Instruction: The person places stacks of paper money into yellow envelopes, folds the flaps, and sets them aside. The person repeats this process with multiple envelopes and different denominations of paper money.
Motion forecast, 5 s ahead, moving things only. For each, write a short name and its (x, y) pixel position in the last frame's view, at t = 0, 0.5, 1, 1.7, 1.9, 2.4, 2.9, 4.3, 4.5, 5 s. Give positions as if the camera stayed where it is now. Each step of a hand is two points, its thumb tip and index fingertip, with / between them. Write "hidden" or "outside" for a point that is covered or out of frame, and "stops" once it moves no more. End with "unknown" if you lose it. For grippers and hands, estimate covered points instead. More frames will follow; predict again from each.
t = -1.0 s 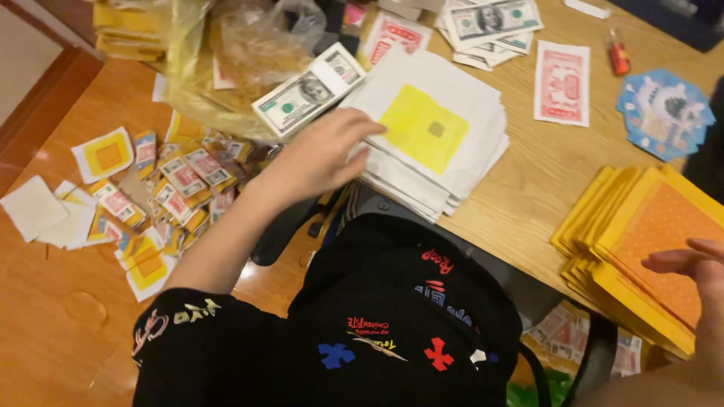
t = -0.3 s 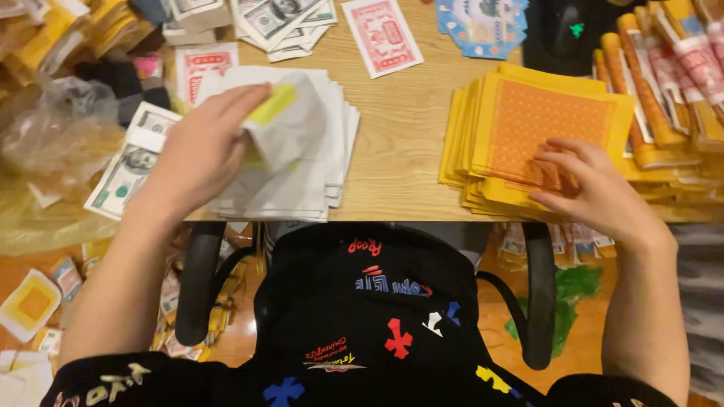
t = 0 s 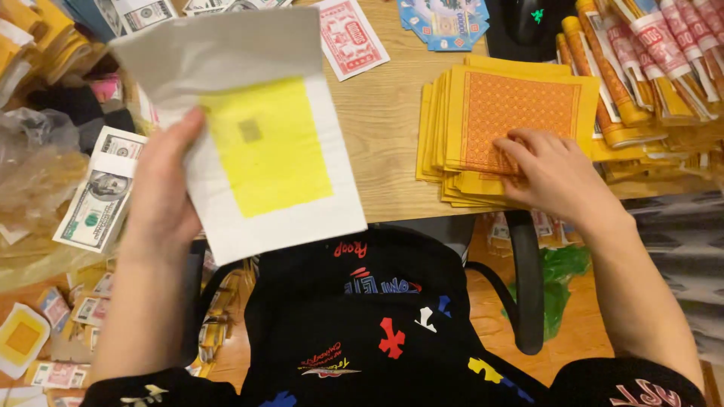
white paper sheet with yellow square: (256, 138) (370, 174) (384, 173) (411, 172) (421, 165) (446, 191) hidden hidden hidden hidden
yellow paper sheet with orange pattern: (520, 122) (515, 105) (436, 155) (518, 155) (436, 80) (465, 117) (507, 255) (309, 107) (358, 110) (464, 85)
left hand: (206, 117)/(219, 96) (330, 145)/(343, 137) (349, 123)/(379, 111) (435, 209)/(470, 185) (455, 251)/(463, 182) (364, 190)/(379, 159) (352, 224)/(433, 203) (334, 132)/(324, 125) (364, 141)/(352, 133) outside/(269, 11)
right hand: (503, 186)/(496, 141) (537, 123)/(524, 106) (481, 120)/(500, 84) (517, 153)/(472, 115) (468, 143)/(470, 127) (528, 177)/(510, 135) (561, 194)/(533, 209) (349, 184)/(349, 142) (362, 166)/(356, 146) (445, 127)/(450, 99)

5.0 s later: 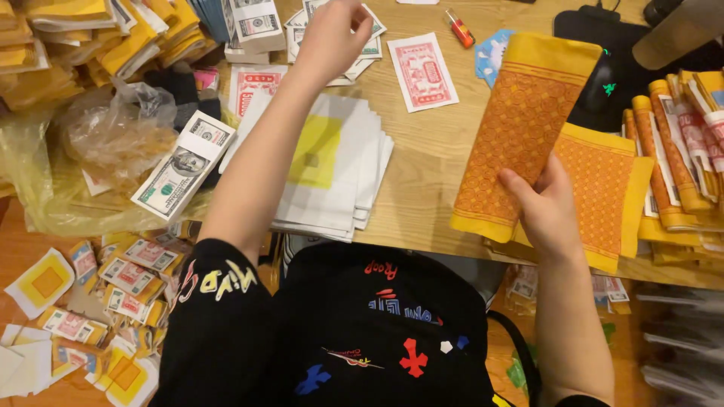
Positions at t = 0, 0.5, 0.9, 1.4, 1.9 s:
yellow paper sheet with orange pattern: (525, 136) (533, 151) (509, 152) (514, 144) (507, 136)
small bunch of hundred-dollar bills: (364, 25) (364, 18) outside (531, 152) (533, 129)
left hand: (363, 23)/(363, 36) (358, 45)/(350, 27) (336, 16)/(340, 17) (484, 162)/(502, 169) (455, 128)/(449, 85)
right hand: (505, 170)/(514, 146) (519, 180)/(538, 139) (519, 162)/(519, 136) (531, 146)/(519, 117) (486, 139)/(500, 107)

